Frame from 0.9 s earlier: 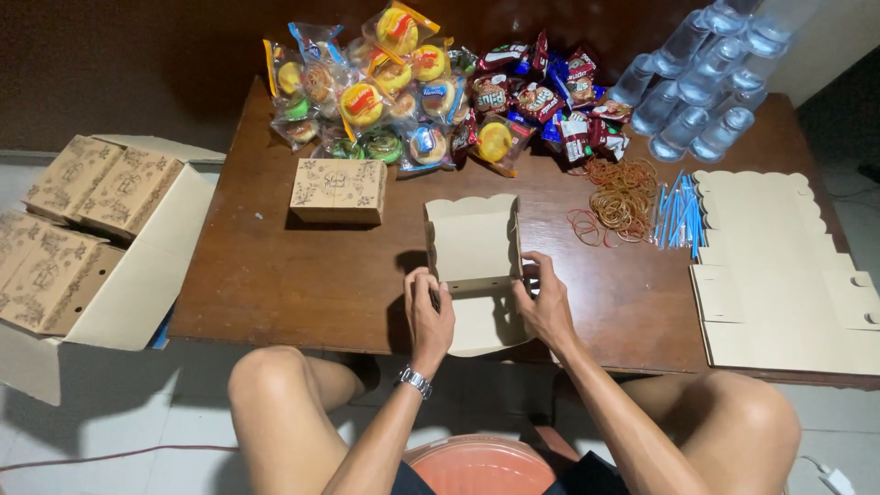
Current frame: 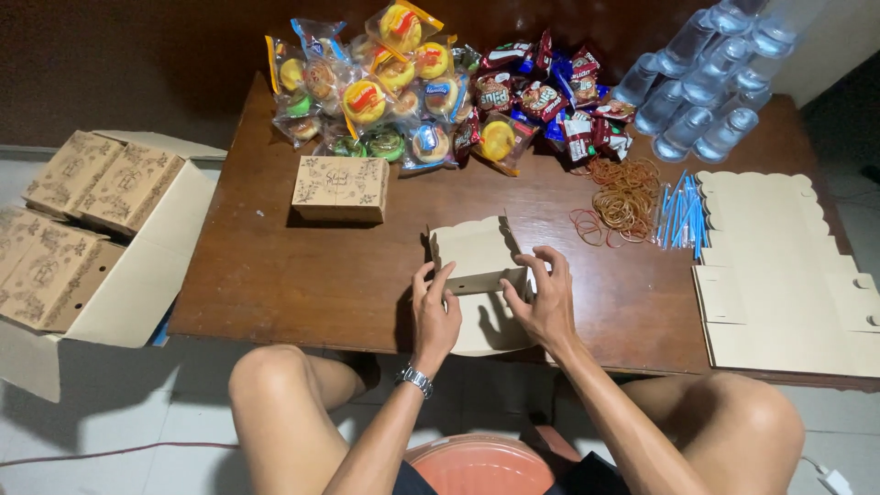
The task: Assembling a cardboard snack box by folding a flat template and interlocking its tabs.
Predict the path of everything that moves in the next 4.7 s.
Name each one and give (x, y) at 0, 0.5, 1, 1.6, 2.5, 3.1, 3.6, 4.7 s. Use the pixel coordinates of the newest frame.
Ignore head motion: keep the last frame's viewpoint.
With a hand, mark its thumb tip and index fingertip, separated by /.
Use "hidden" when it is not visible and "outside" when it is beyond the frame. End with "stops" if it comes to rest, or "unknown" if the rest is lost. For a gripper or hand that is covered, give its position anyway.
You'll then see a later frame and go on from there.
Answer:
open cardboard snack box with scalloped lid: (481, 283) (500, 287) stops
left hand: (447, 294)/(454, 264) (467, 311)/(458, 265) (456, 304)/(444, 278) (455, 306)/(445, 287) (455, 306)/(448, 292) (462, 307)/(455, 292) (471, 320)/(454, 288) (470, 314)/(446, 278)
right hand: (504, 282)/(516, 260) (464, 295)/(461, 290) (472, 298)/(467, 297) (469, 306)/(464, 302) (469, 298)/(464, 301) (467, 302)/(465, 298) (471, 302)/(466, 300) (484, 300)/(477, 294)

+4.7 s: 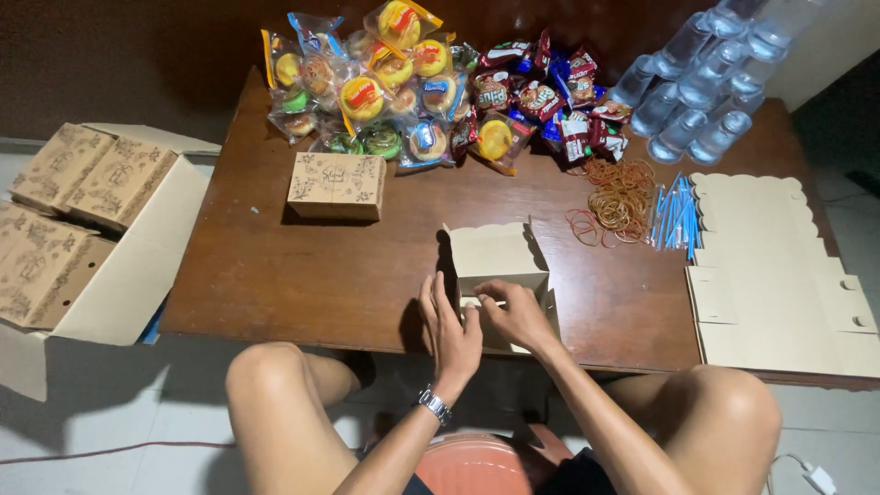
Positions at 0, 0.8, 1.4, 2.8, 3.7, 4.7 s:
left hand: (469, 310)/(444, 274) (549, 284)/(547, 286) (548, 292)/(547, 287) (558, 292)/(545, 290) (542, 295)/(538, 293) (514, 282)/(515, 275)
right hand: (482, 297)/(475, 290) (558, 303)/(551, 302) (555, 297)/(552, 301) (554, 298)/(549, 299) (547, 292)/(549, 295) (545, 297)/(554, 298)

